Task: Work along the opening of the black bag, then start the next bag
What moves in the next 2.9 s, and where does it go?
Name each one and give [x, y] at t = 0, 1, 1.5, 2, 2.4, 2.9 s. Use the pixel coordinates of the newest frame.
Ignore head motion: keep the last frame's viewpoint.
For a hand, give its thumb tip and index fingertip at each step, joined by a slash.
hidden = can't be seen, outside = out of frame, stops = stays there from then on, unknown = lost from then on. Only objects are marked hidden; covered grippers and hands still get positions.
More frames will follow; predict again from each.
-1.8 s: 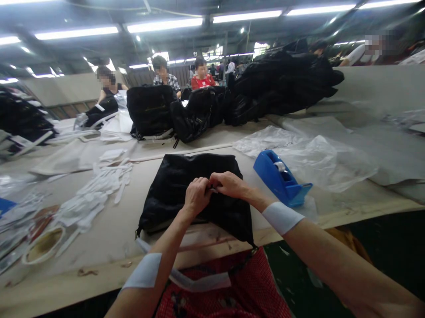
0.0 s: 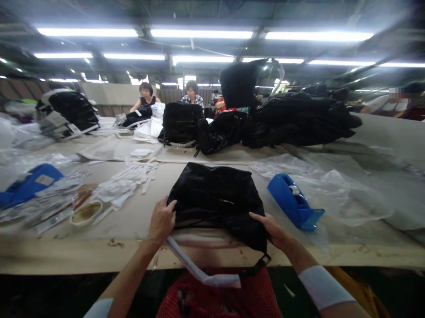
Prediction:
black bag with white-wrapped strap: [218, 203] [230, 213] [222, 198] [184, 94] [182, 111] [182, 111]
black bag with white-wrapped strap: hidden [220, 160] [220, 160] [220, 160] [218, 165] [206, 212]
left hand: [175, 210]/[179, 200] [193, 199]/[191, 186] [164, 163]/[172, 167] [174, 121]/[174, 121] [179, 187]/[180, 186] [169, 207]/[160, 202]
right hand: [248, 214]/[247, 214] [274, 240]/[266, 227] unknown

